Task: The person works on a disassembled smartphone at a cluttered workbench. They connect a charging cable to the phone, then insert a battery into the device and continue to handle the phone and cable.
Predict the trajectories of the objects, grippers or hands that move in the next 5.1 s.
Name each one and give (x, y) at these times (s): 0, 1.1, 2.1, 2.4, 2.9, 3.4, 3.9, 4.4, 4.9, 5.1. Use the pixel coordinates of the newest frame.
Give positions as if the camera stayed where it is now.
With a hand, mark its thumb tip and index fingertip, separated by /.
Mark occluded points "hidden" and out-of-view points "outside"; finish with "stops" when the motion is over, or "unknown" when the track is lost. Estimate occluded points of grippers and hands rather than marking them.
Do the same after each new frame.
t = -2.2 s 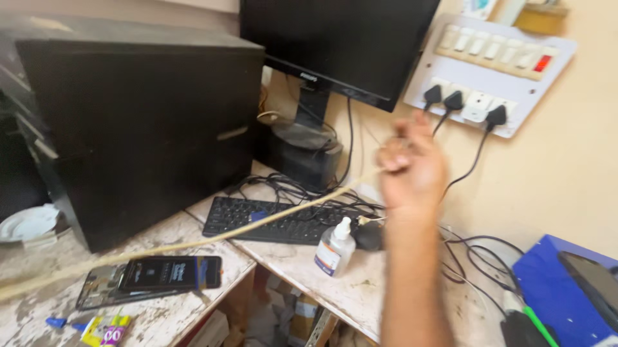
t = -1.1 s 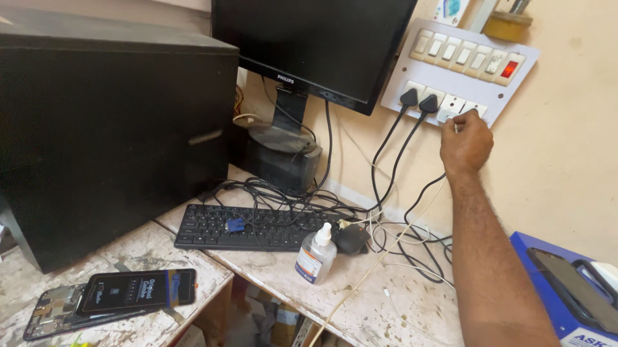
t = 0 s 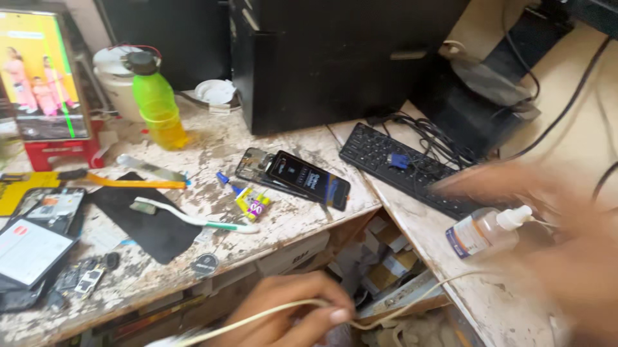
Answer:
white charging cable: (323, 304) (367, 239) (367, 218) (373, 218) (363, 220) (364, 221) (366, 222) (362, 223) (353, 221) (351, 217)
black replacement phone screen with printed film: (308, 179) (304, 176) (310, 166) (315, 164) (306, 162) (308, 168) (310, 168) (308, 168) (301, 168) (298, 168)
opened smartphone body: (266, 172) (279, 180) (278, 175) stops
left hand: (352, 313)/(348, 308) (256, 175)/(256, 167) (251, 176)/(256, 166) (266, 169)/(261, 165) (252, 172)/(253, 168) (251, 164)/(258, 156) (261, 164)/(268, 158) (262, 153)/(261, 156) (262, 155)/(264, 147) (263, 153)/(264, 145)
right hand: (406, 255)/(389, 206) (314, 203)/(326, 165) (328, 186)/(329, 167) (332, 185)/(334, 165) (320, 184)/(323, 161) (322, 191)/(324, 166) (324, 193)/(326, 166) (322, 193)/(325, 163) (287, 163)/(277, 149) (282, 160)/(267, 151)

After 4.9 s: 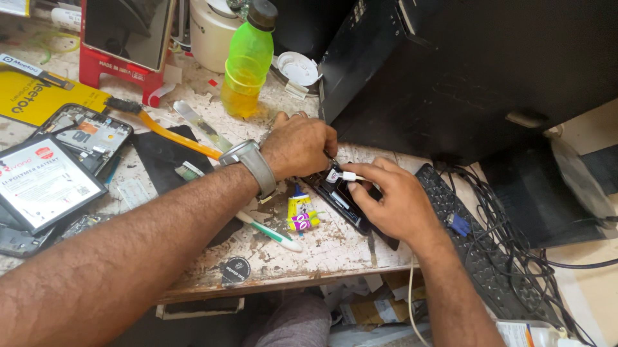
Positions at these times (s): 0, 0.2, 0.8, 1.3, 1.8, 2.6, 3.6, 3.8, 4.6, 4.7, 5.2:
white charging cable: (410, 287) (413, 283) (414, 281) (417, 280) (410, 276) hidden hidden hidden (437, 275) (422, 276) outside
black replacement phone screen with printed film: (371, 202) (369, 201) hidden hidden hidden hidden hidden hidden (384, 215) stops
opened smartphone body: (338, 198) (338, 197) (338, 198) (340, 198) (340, 197) (339, 198) (337, 197) (336, 197) (355, 217) (357, 220) (336, 212)
left hand: (323, 165)/(328, 157) (325, 164)/(329, 154) (321, 163)/(331, 156) (323, 164)/(331, 156) (323, 161)/(331, 156) (324, 162)/(331, 156) (323, 163)/(332, 157) (323, 164)/(331, 157) (356, 226)/(369, 197) (355, 231)/(370, 201) (355, 232)/(377, 196)
right hand: (355, 190)/(347, 168) (351, 184)/(336, 165) (356, 193)/(336, 172) (355, 186)/(337, 169) (353, 183)/(336, 167) (353, 188)/(333, 166) (350, 190)/(337, 168) (346, 187)/(335, 170) (424, 266)/(421, 253) (413, 269)/(413, 262) (399, 263)/(401, 259)

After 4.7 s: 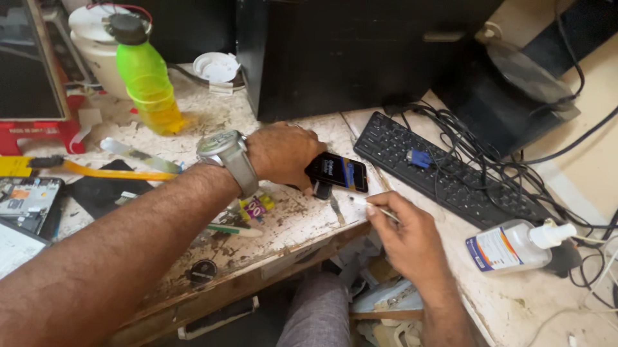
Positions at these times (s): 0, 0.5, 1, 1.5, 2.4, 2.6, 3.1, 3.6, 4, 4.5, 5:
white charging cable: (386, 213) (473, 342) (453, 314) (452, 309) (442, 300) (439, 304) (450, 312) (451, 291) (396, 241) stops
black replacement phone screen with printed film: (337, 171) (332, 168) (328, 163) (325, 161) (322, 161) (321, 161) (318, 169) (322, 171) (317, 169) stops
opened smartphone body: (311, 184) (287, 185) (297, 184) (294, 183) (295, 184) (293, 184) (288, 186) (297, 183) (288, 180) stops
left hand: (307, 195)/(314, 163) (306, 197)/(322, 155) (313, 191)/(326, 144) (309, 192)/(323, 139) (306, 196)/(320, 141) (305, 197)/(319, 141) (299, 196)/(315, 147) (289, 152)/(303, 119) (234, 161)/(256, 154) (245, 161)/(252, 160) (248, 161)/(262, 159)
right hand: (370, 209)/(371, 203) (358, 209)/(361, 204) (355, 199)/(358, 196) (352, 197)/(355, 194) (348, 197)/(351, 196) (344, 198)/(347, 194) (364, 204)/(365, 199) (415, 210)/(420, 202) (438, 219)/(440, 208) (445, 223)/(450, 215) (520, 212)/(530, 205)

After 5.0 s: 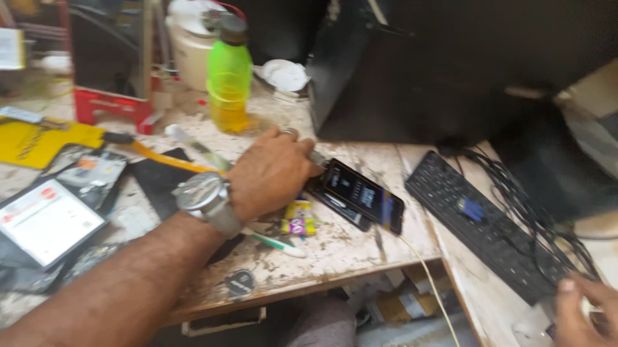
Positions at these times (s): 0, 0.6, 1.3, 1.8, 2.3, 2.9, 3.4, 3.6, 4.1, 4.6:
clear sanitizer bottle with white nozzle: hidden (540, 339) (553, 333) (553, 320) (565, 324) (572, 326) (571, 325) (561, 319) stops
left hand: (304, 175)/(316, 175) (298, 177)/(319, 170) (293, 171)/(302, 169) (310, 178)/(317, 177) (301, 180)/(323, 169) stops
right hand: (562, 290)/(573, 285) (542, 300)/(577, 297) (535, 303)/(581, 301) (540, 292)/(573, 293) (545, 328)/(567, 332) (544, 328)/(554, 340) (552, 334)/(559, 340) (557, 332)/(575, 333) (430, 246)/(430, 238) (429, 244)/(429, 239)

